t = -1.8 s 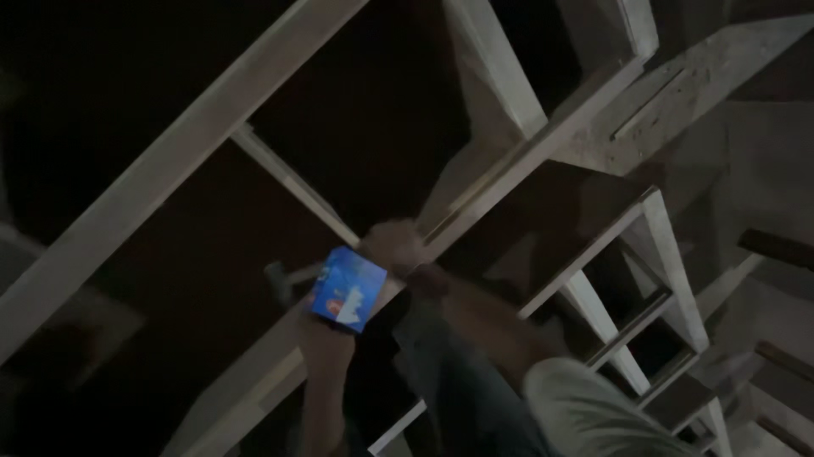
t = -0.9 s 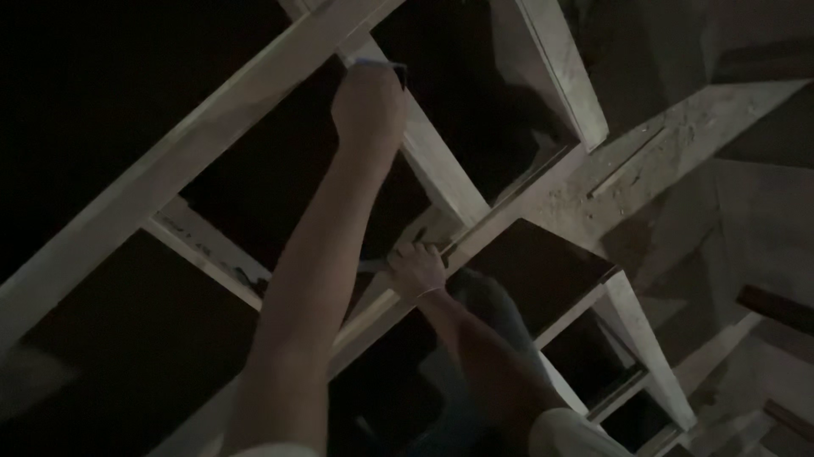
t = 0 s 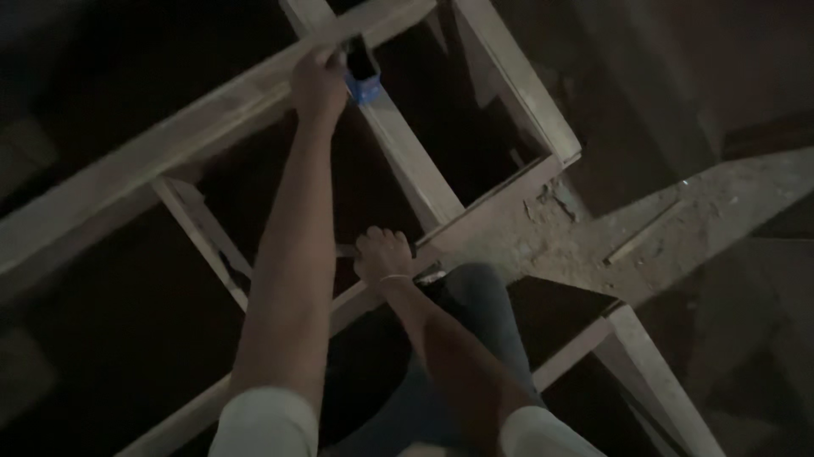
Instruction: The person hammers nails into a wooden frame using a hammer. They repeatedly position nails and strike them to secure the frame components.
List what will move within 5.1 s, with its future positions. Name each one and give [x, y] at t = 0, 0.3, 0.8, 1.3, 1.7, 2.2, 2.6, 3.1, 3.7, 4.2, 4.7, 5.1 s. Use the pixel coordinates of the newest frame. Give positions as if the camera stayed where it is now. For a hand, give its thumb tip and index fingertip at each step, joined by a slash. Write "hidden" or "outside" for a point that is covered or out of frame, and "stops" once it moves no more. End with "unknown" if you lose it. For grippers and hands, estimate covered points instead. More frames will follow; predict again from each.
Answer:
hammer: [346, 251] [328, 244] [312, 348] [306, 396] [302, 382] [323, 352] [316, 363] [319, 367] [317, 366] [323, 341] [393, 319] [402, 331]
left hand: [341, 51]/[338, 64] [287, 172]/[296, 163] [301, 414]/[306, 399] [298, 453]/[301, 441] [231, 446]/[223, 436] [250, 374]/[249, 373] [263, 369]/[261, 372] [261, 370]/[256, 369] [270, 362]/[260, 346] [265, 367]/[260, 359] [261, 361]/[258, 363] [262, 367]/[261, 372]
right hand: [362, 255]/[365, 251] [365, 253]/[367, 248] [305, 380]/[293, 390] [310, 405]/[305, 433] [311, 410]/[312, 414] [352, 400]/[374, 379] [351, 399]/[368, 382] [356, 398]/[373, 384] [352, 395]/[371, 373] [377, 369]/[386, 356] [387, 372]/[400, 369] [361, 384]/[375, 370]

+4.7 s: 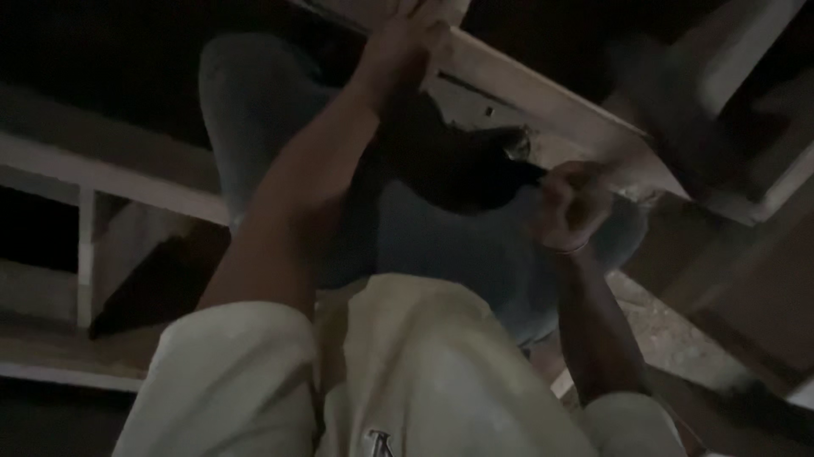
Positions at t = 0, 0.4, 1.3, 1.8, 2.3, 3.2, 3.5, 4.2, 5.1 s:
hammer: [626, 155] [621, 172] [495, 122] [642, 122] [666, 160] [569, 173] [587, 179] [579, 177] [561, 166]
left hand: [437, 38]/[435, 37] [434, 44]/[432, 46] [427, 55]/[442, 22] [526, 167]/[531, 143] [520, 108]/[520, 103] [544, 98]/[551, 99] [544, 110]/[550, 102] [519, 104]/[546, 70] [522, 113]/[540, 75]
right hand: [546, 182]/[545, 192] [518, 165]/[523, 170] [504, 166]/[518, 164] [550, 196]/[561, 187] [577, 233]/[585, 228] [566, 221]/[566, 234] [574, 218]/[576, 224] [571, 222]/[574, 233] [562, 222]/[572, 227]

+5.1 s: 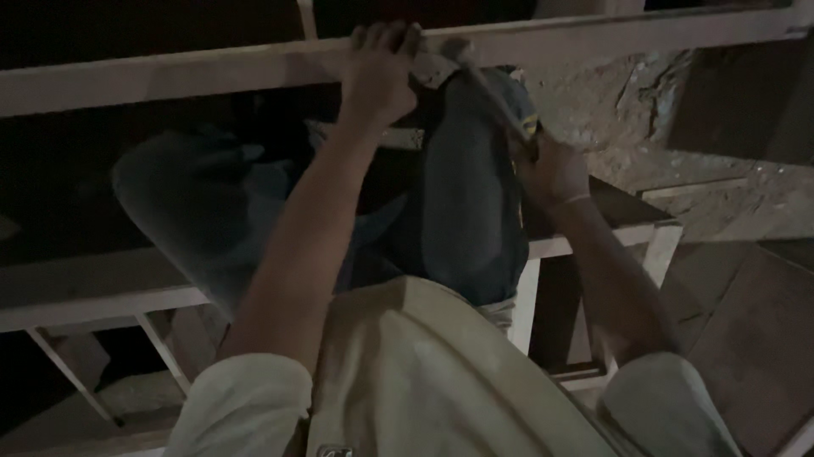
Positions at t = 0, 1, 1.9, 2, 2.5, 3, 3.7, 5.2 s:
hammer: [496, 102] [491, 104] [620, 135] [613, 139] [620, 152] [599, 145] [620, 108] [592, 114]
left hand: [419, 75]/[411, 28] [413, 63]/[413, 22] [495, 134]/[492, 105] [526, 193]/[528, 169] [519, 139]/[514, 131] [584, 38]/[582, 25] [582, 36]/[575, 33] [553, 12]/outside
right hand: [525, 159]/[539, 158] [514, 148]/[537, 153] [548, 184]/[556, 175] [544, 184]/[547, 176] [550, 202]/[558, 195] [566, 209]/[599, 185] [586, 179]/[622, 149] [581, 177]/[590, 143]

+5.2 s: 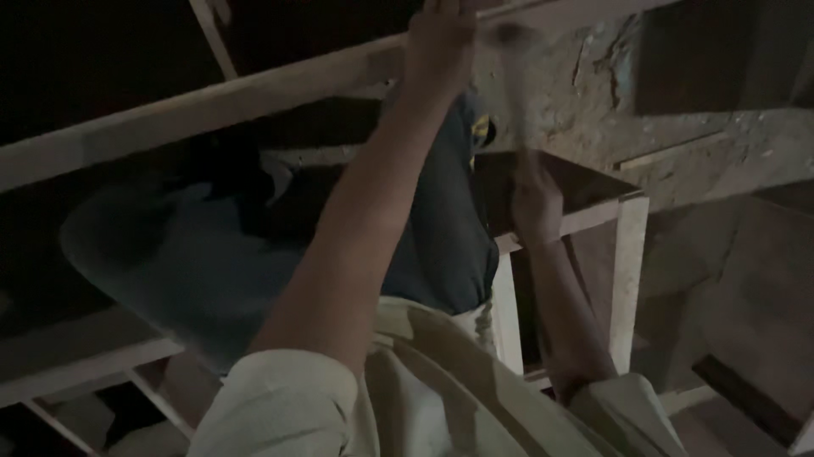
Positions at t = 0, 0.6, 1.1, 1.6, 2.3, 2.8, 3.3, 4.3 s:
hammer: [519, 104] [546, 113] [516, 83] [573, 116] [637, 120] [656, 122] [649, 126] [636, 61]
left hand: [458, 10]/outside [466, 51]/[467, 14] [465, 55]/[456, 27] [494, 76]/[514, 36] [589, 179]/[594, 169] [608, 167]/[603, 161] [597, 70]/[583, 61] outside
right hand: [522, 167]/[523, 132] [528, 173]/[546, 147] [517, 165]/[526, 140] [526, 182]/[535, 161] [591, 186]/[590, 153] [608, 184]/[613, 153] [572, 183]/[591, 170] [595, 152]/[631, 119]

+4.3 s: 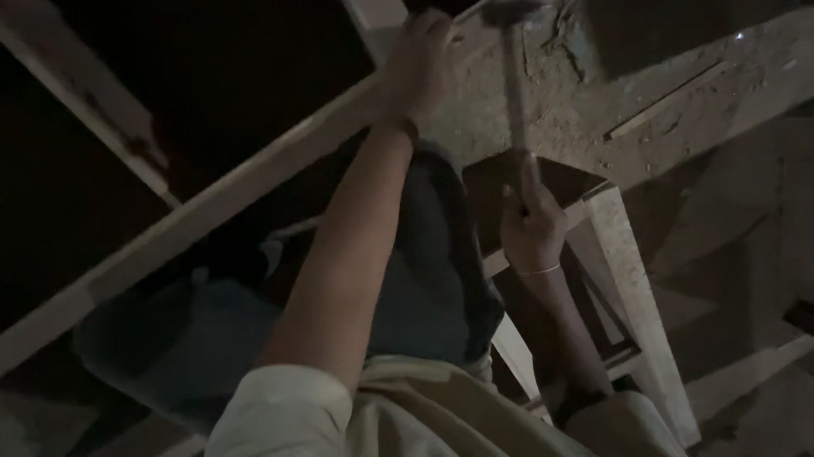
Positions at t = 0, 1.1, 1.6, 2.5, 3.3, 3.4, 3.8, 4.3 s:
hammer: [516, 91] [586, 133] [493, 100] [490, 118] [573, 142] [577, 141] [581, 122] [608, 47]
left hand: [454, 41]/[452, 34] [436, 76]/[437, 54] [425, 83]/[435, 63] [437, 73]/[440, 61] [514, 184]/[509, 171] [520, 167]/[518, 148] outside outside
right hand: [511, 187]/[531, 149] [531, 214]/[559, 201] [508, 187]/[516, 156] [502, 205]/[500, 154] [546, 169]/[528, 166] [545, 173]/[536, 166] [546, 193]/[557, 176] [574, 145]/[615, 95]

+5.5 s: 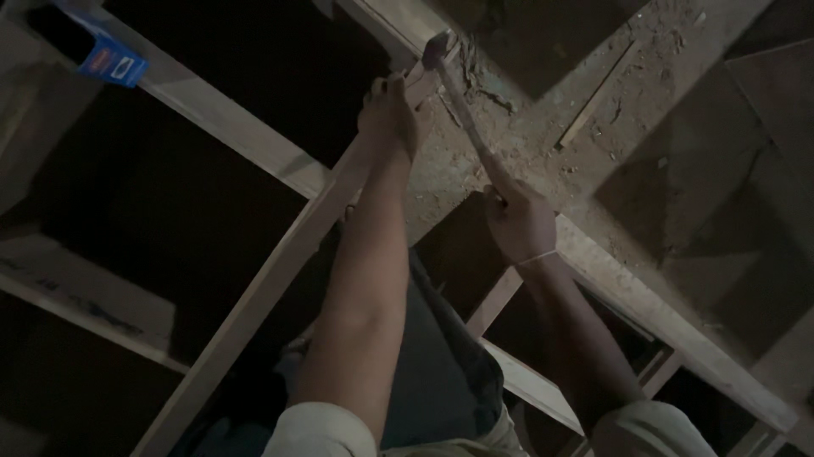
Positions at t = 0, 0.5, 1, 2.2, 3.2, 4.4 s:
hammer: [467, 123] [548, 123] [469, 126] outside outside outside
left hand: [423, 101]/[399, 73] [422, 102]/[398, 77] [421, 106]/[398, 73] [421, 101]/[385, 81] outside outside
right hand: [491, 196]/[490, 154] [527, 187]/[547, 153] [497, 203]/[491, 162] outside outside outside

